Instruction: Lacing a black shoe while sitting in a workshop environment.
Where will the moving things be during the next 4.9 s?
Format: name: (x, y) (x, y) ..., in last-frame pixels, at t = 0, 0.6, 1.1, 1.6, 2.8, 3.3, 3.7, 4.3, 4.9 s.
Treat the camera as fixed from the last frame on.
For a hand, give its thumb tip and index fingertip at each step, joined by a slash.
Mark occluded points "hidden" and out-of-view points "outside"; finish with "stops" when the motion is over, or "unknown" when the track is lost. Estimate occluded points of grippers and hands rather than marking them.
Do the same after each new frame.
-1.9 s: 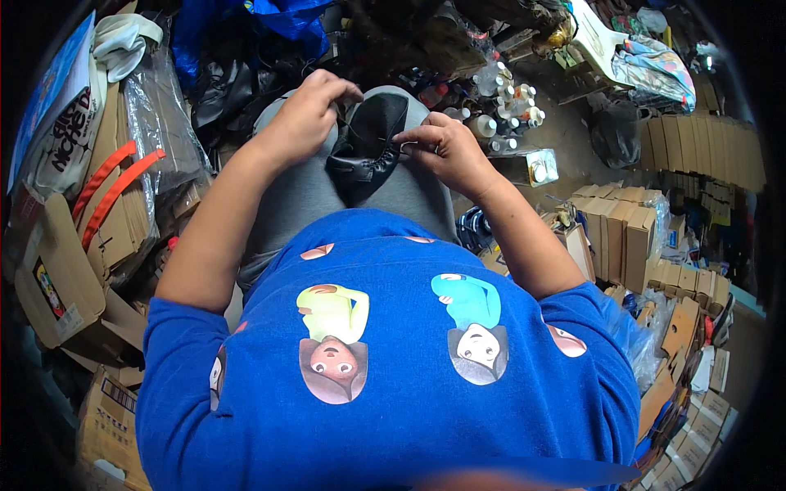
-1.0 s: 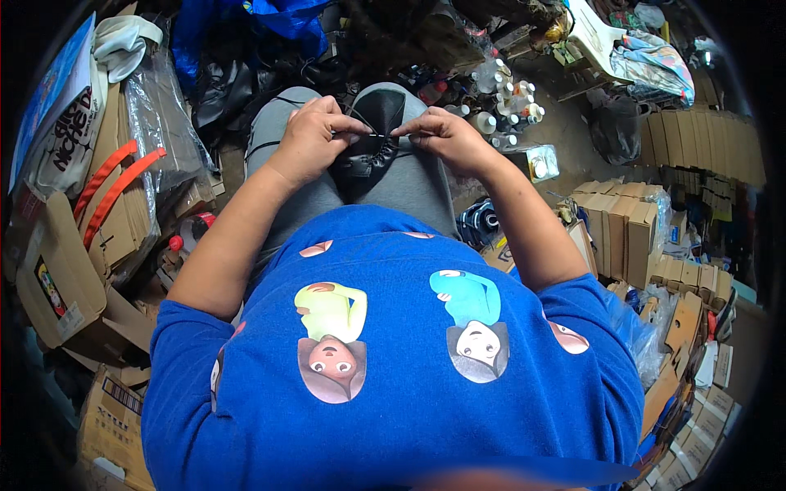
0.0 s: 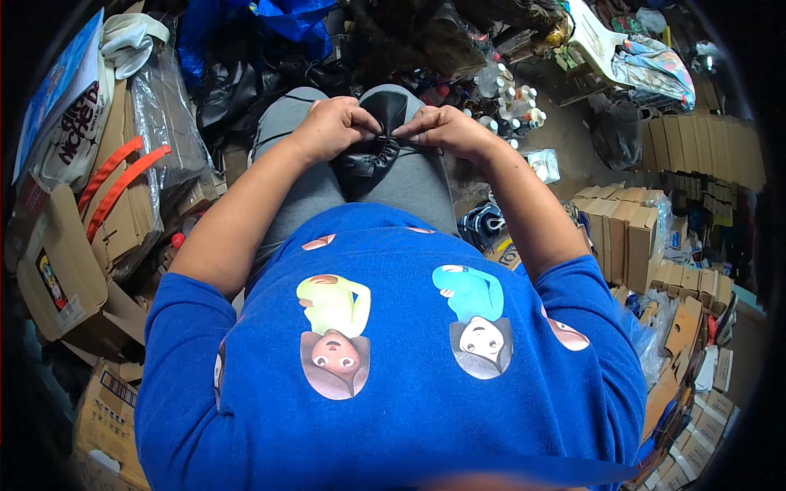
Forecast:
black shoelace: (386, 145) (387, 143) (385, 144) (385, 142) (400, 148) (402, 148) (408, 153) (382, 144) (377, 142)
left hand: (363, 135)/(376, 128) (376, 134)/(373, 124) (360, 141)/(359, 138) (364, 144)/(369, 126) (366, 135)/(371, 132) (387, 142)/(368, 134) (397, 142)/(371, 135) (339, 140)/(344, 140) (313, 154)/(305, 144)
right hand: (411, 143)/(395, 134) (411, 146)/(398, 132) (413, 149)/(395, 135) (401, 147)/(395, 134) (430, 147)/(422, 131) (424, 154)/(418, 141) (449, 135)/(449, 136) (420, 141)/(417, 137) (423, 148)/(420, 145)

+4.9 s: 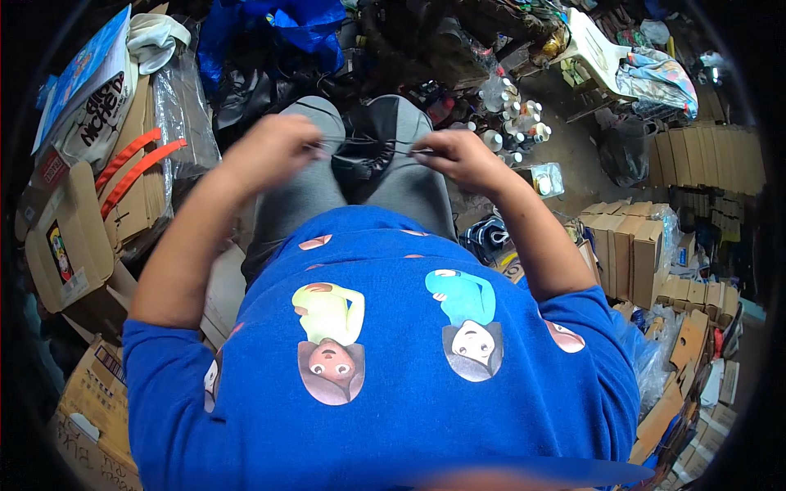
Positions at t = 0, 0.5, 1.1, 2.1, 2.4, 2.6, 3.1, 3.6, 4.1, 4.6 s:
right hand: (425, 154)/(423, 151) (574, 211)/(579, 198) (463, 149)/(469, 156) (410, 150)/(404, 140) (415, 159)/(402, 148) (416, 155)/(404, 151) (399, 146)/(398, 142) (427, 128)/(430, 128) (482, 117)/(475, 146) (475, 150)/(474, 119)

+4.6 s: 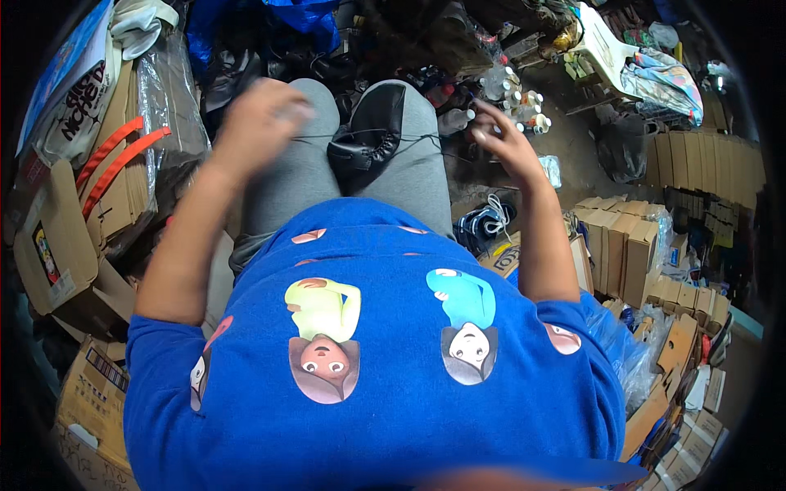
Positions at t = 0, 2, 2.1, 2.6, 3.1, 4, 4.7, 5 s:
black shoelace: (388, 136) (359, 138) (360, 138) (359, 138) (340, 143) (355, 143) (338, 148) (365, 148)
right hand: (471, 140)/(471, 107) (379, 123)/(398, 112) (378, 124)/(397, 113) (378, 121)/(398, 111) (381, 121)/(400, 109) (378, 121)/(396, 110) (385, 117)/(401, 109) (394, 112)/(405, 104)

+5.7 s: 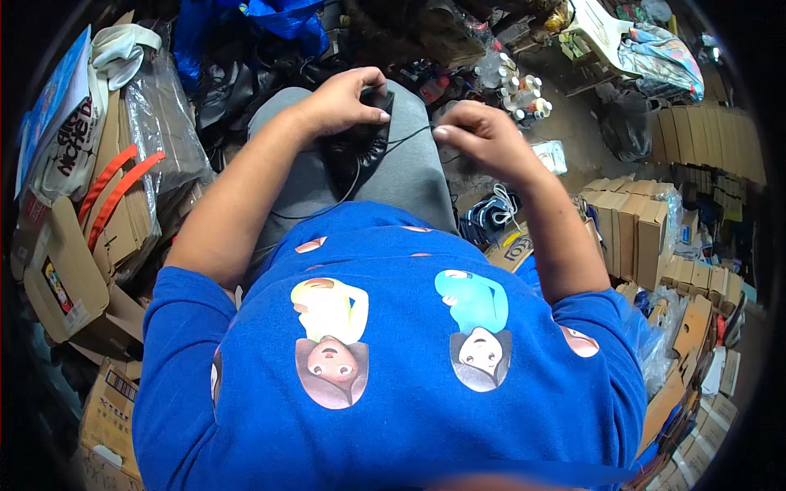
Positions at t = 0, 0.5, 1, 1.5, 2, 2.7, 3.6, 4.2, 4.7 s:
black shoelace: (391, 145) (382, 146) (381, 145) (382, 143) (380, 142) (373, 136) (381, 143) stops
left hand: (385, 120)/(382, 97) (371, 125)/(394, 112) (365, 127)/(395, 112) (368, 126)/(398, 113) (376, 125)/(397, 109) (261, 128)/(261, 117) (340, 141)/(356, 131) (341, 141)/(358, 134) (347, 142)/(362, 134)
right hand: (435, 134)/(435, 133) (412, 139)/(403, 130) (412, 139)/(400, 130) (407, 145)/(397, 135) (411, 137)/(399, 129) (408, 144)/(392, 133) (414, 138)/(393, 131) stops

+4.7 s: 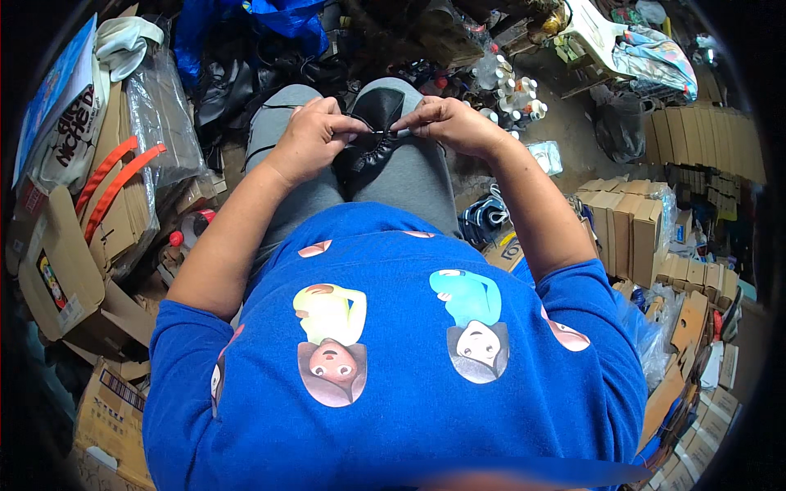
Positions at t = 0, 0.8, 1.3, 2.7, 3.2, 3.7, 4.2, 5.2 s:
black leather shoe upper: (371, 140) (369, 140) (370, 140) (362, 140) (369, 141) (382, 146) (383, 143) (348, 118)
black shoelace: (382, 140) (383, 138) (382, 139) (378, 135) (391, 135) (395, 143) (401, 140) (369, 113)
left hand: (348, 138)/(364, 131) (345, 132)/(369, 130) (360, 130)/(375, 127) (351, 135)/(345, 131) (361, 131)/(362, 125) (372, 138)/(373, 131) (293, 144)/(303, 137) unknown
right hand: (417, 136)/(394, 129) (416, 137)/(394, 129) (411, 140)/(390, 128) (398, 131)/(401, 125) (439, 142)/(442, 139) (424, 140)/(424, 138) (461, 144)/(459, 142) (589, 204)/(592, 199)

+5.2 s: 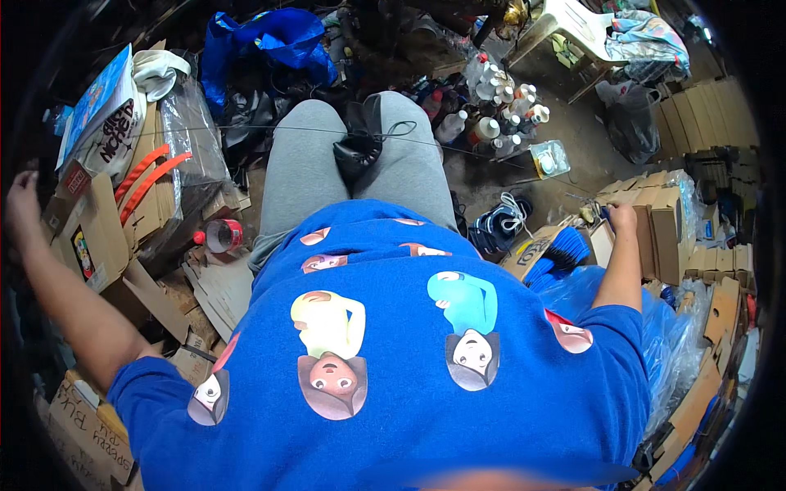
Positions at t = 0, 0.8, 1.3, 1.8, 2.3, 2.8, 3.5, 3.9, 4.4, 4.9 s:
black shoelace: (378, 135) (377, 139) (388, 138) (385, 143) (381, 147) (377, 156) (392, 136) (389, 142) (388, 142) (377, 150)
right hand: (600, 201)/(604, 196) (459, 140)/(464, 145) (409, 131)/(404, 123) (404, 139)/(393, 131) (400, 151)/(393, 144) (394, 140)/(395, 141) (451, 87)/(434, 95) (462, 130)/(454, 138) (382, 125)/(390, 113) (380, 140)/(399, 148)

